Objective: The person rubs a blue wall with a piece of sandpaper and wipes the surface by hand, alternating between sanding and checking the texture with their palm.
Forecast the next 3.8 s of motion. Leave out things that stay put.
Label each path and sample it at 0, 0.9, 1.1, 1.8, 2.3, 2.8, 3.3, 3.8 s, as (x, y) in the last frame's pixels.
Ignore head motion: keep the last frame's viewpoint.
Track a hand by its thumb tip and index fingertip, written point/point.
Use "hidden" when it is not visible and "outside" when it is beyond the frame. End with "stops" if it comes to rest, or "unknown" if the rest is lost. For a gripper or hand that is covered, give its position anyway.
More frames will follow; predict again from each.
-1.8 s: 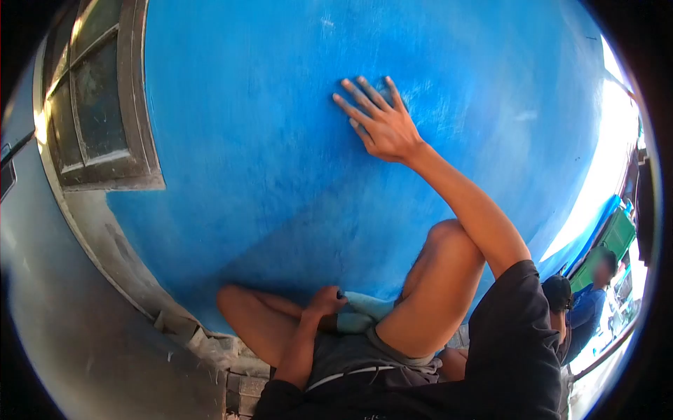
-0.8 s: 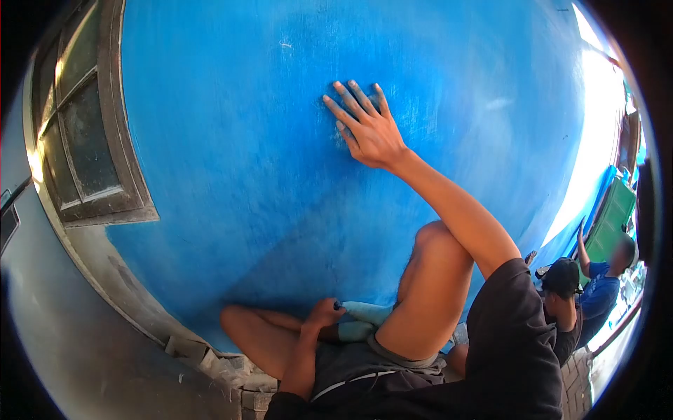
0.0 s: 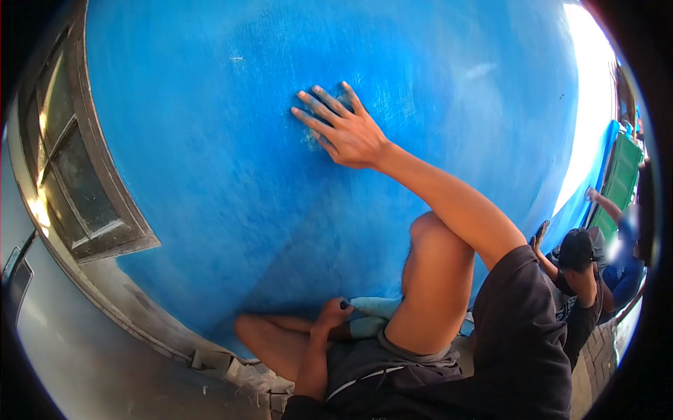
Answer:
small blue-stained piece of sandpaper: (329, 110) (338, 106) (339, 106) (333, 102) (287, 104) (272, 93) (279, 96) hidden
left hand: (353, 307)/(346, 306) (352, 308)/(345, 308) (352, 306)/(344, 306) (353, 299)/(348, 298) (352, 303)/(347, 302) outside outside outside
right hand: (314, 135)/(293, 110) (322, 129)/(301, 104) (322, 128)/(301, 104) (316, 115)/(298, 89) (275, 126)/(251, 105) (256, 104)/(242, 78) (261, 106)/(246, 80) unknown

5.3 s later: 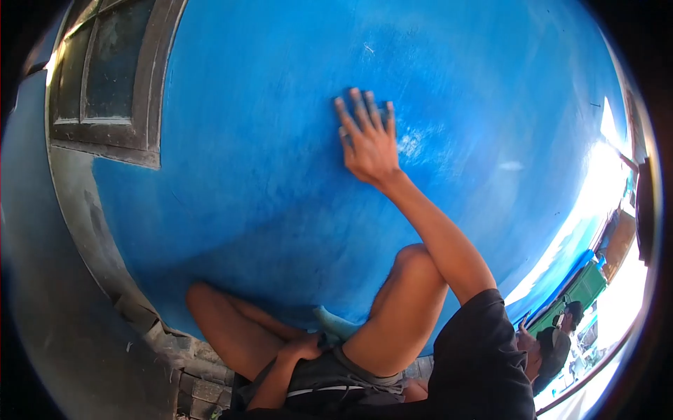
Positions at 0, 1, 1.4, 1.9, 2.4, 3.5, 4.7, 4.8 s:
small blue-stained piece of sandpaper: (365, 114) (378, 118) (363, 133) (378, 126) (399, 118) (417, 119) (423, 127) (424, 126)
left hand: (334, 346)/(323, 332) (333, 347)/(320, 332) (334, 349)/(321, 336) (334, 348)/(323, 334) (333, 348)/(313, 344) (329, 342)/(319, 332) (325, 332)/(312, 330) (324, 329)/(311, 329)
right hand: (349, 125)/(344, 96) (355, 123)/(356, 94) (341, 149)/(331, 121) (357, 138)/(353, 109) (379, 121)/(382, 93) (397, 122)/(398, 95) (402, 130)/(405, 101) (403, 130)/(405, 102)

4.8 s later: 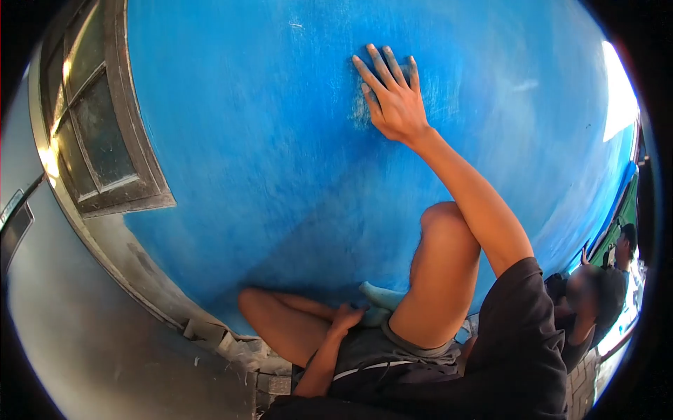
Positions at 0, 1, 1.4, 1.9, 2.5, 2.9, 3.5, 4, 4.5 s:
small blue-stained piece of sandpaper: (388, 75) (387, 75) (376, 78) (370, 80) (371, 79) (376, 74) (385, 66) (359, 64) (334, 84)
left hand: (370, 306)/(359, 308) (367, 308)/(362, 303) (366, 307)/(357, 301) (371, 307)/(355, 300) (354, 307)/(338, 296) (357, 310)/(345, 302) (350, 297)/(333, 296) (336, 295)/(327, 296) (330, 290)/(325, 286)
right hand: (369, 88)/(355, 58) (366, 86)/(353, 57) (356, 88)/(342, 60) (350, 93)/(335, 66) (352, 92)/(336, 65) unknown

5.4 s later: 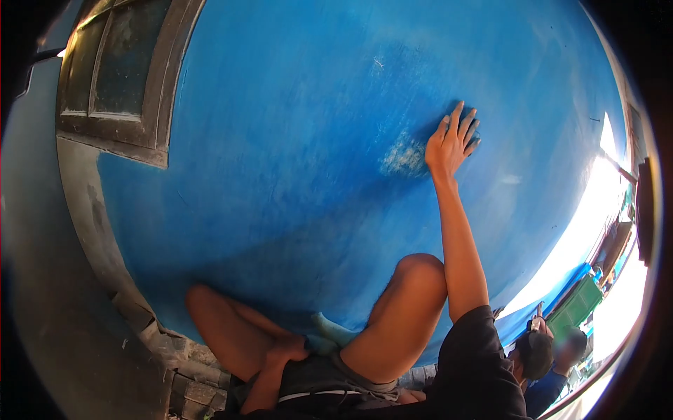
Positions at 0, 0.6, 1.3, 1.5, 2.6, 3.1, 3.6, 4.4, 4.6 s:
small blue-stained piece of sandpaper: (459, 131) (431, 108) (474, 152) (449, 172) (424, 159) (421, 95) (386, 85) (394, 61) (382, 72)
right hand: (447, 118)/(461, 102) (413, 108)/(422, 84) (467, 137)/(486, 131) (437, 168)/(450, 148) (403, 162)/(409, 134) (397, 96)/(398, 68) (363, 109)/(349, 85) (376, 55)/(387, 32) (362, 75)/(366, 46)

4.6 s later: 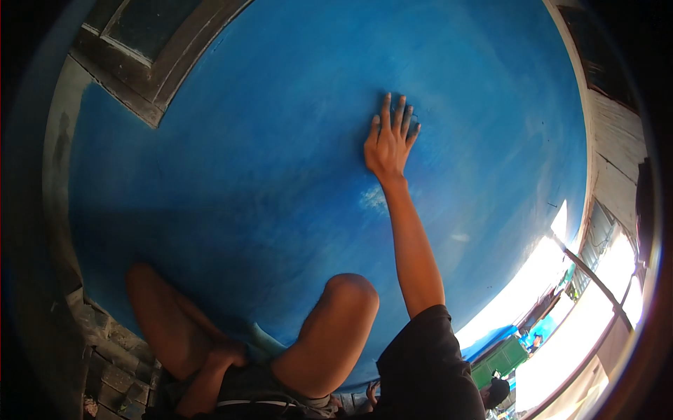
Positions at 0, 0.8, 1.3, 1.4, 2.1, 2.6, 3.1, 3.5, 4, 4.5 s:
small blue-stained piece of sandpaper: (395, 121) (410, 106) (394, 112) (417, 109) (411, 117) (424, 129) (386, 160) (388, 126) (366, 131) (370, 140)
right hand: (378, 116)/(391, 93) (386, 107)/(390, 81) (377, 121)/(376, 95) (401, 108)/(408, 84) (394, 114)/(403, 92) (406, 128)/(412, 105) (368, 171)/(365, 144) (373, 136)/(377, 110) (356, 135)/(357, 107) (354, 136)/(367, 113)

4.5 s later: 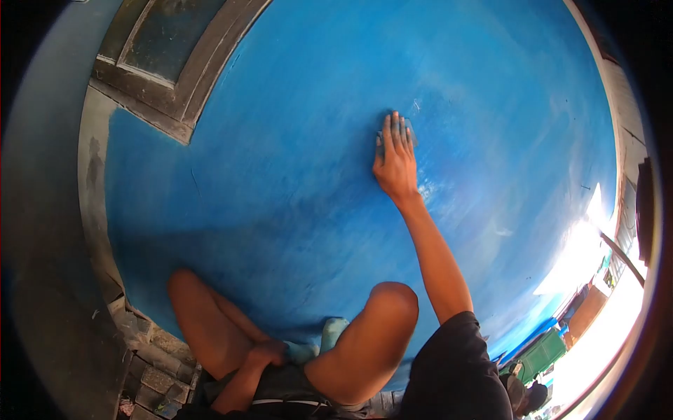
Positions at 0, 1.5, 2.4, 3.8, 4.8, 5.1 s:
small blue-stained piece of sandpaper: (397, 138) (427, 95) (430, 140) (420, 162) (416, 180) (433, 154)
right hand: (381, 136)/(391, 111) (410, 87)/(423, 67) (417, 138)/(429, 120) (408, 163)/(420, 142) (402, 185)/(411, 163) (421, 157)/(430, 135)

